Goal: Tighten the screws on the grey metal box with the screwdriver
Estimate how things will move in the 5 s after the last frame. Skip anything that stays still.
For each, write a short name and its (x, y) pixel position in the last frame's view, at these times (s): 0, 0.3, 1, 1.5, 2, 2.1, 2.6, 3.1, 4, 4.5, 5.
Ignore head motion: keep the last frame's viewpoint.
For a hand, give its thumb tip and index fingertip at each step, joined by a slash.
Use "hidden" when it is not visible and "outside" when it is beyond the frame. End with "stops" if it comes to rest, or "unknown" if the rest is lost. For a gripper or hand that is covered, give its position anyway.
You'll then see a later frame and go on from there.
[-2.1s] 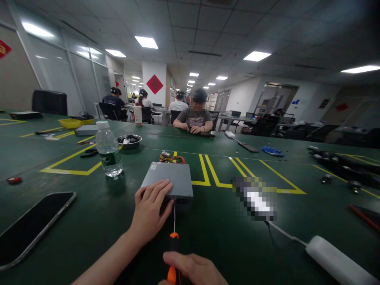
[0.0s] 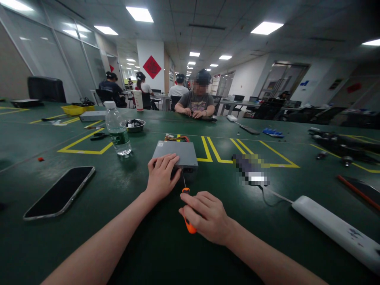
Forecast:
orange and black screwdriver: (186, 193) (185, 195) (206, 195) (202, 192) (202, 193) (201, 193) (200, 195) (200, 194) (196, 196) (187, 198) (184, 196)
right hand: (185, 212)/(183, 213) (182, 217)/(182, 212) (206, 217)/(205, 216) (203, 213)/(201, 211) (197, 223)/(203, 214) (197, 224)/(201, 213) (197, 233)/(201, 215) (200, 237)/(195, 212) (195, 233)/(195, 215) (192, 238)/(188, 216) (183, 239)/(180, 217)

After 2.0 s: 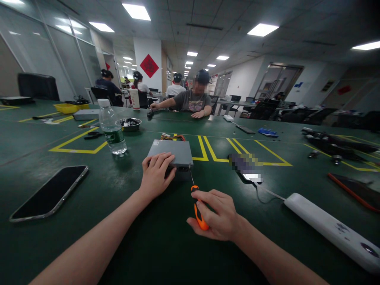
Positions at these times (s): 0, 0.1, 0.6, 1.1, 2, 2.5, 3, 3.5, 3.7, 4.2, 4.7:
orange and black screwdriver: (195, 191) (195, 191) (193, 193) (193, 192) (190, 194) (181, 196) (178, 195) (176, 195) (176, 193) (175, 195) (176, 196)
right hand: (190, 220)/(196, 212) (191, 221)/(194, 211) (190, 230)/(194, 213) (193, 234)/(189, 210) (188, 230)/(189, 212) (185, 235)/(181, 214) (176, 237)/(173, 215) (174, 236)/(172, 216) (175, 237)/(170, 213) (174, 236)/(170, 217) (173, 238)/(165, 219)

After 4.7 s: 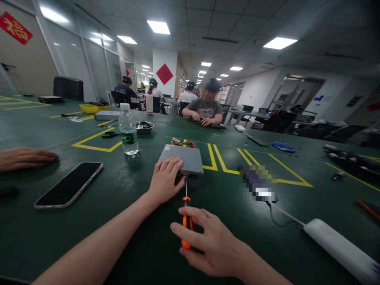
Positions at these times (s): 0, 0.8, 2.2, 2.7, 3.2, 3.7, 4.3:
orange and black screwdriver: (186, 204) (191, 202) (193, 200) (211, 201) (210, 200) (197, 204) (202, 203)
right hand: (181, 248)/(175, 227) (186, 241)/(192, 223) (189, 229)/(191, 217) (212, 219)/(209, 218) (211, 218)/(209, 215) (191, 245)/(191, 220) (194, 238)/(196, 221)

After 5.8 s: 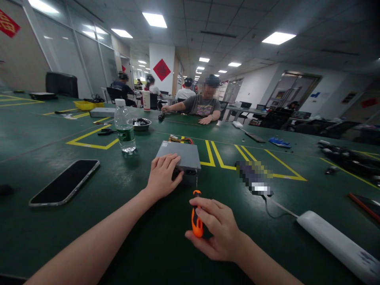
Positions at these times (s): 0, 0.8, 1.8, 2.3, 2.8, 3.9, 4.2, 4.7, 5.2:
orange and black screwdriver: (197, 197) (198, 198) (184, 198) (186, 197) (187, 195) (185, 198) stops
right hand: (190, 235)/(193, 216) (197, 234)/(202, 217) (179, 239)/(179, 219) (185, 234)/(183, 218) (186, 231)/(186, 215) (181, 239)/(184, 221) (180, 237)/(180, 220) (179, 234)/(183, 218) (178, 238)/(184, 216)

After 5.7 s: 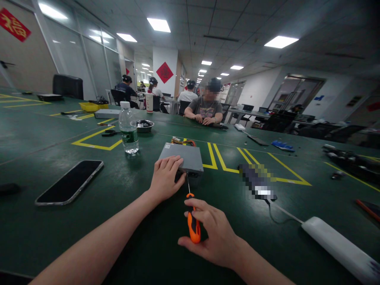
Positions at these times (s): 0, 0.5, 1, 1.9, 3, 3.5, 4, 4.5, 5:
orange and black screwdriver: (191, 199) (193, 198) (206, 200) stops
right hand: (182, 246)/(188, 218) (190, 238)/(191, 214) (212, 232)/(209, 216) (200, 240)/(198, 224) (208, 240)/(212, 215) (210, 243)/(210, 216) (203, 242)/(206, 219) (210, 240)/(204, 217) (207, 241)/(204, 216)

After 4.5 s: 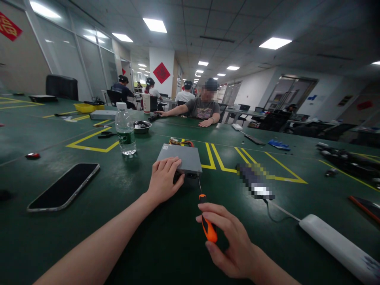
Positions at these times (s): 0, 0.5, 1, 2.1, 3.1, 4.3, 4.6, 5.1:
orange and black screwdriver: (203, 201) (203, 200) (204, 200) (201, 201) (203, 201) (200, 202) (200, 201) (194, 205)

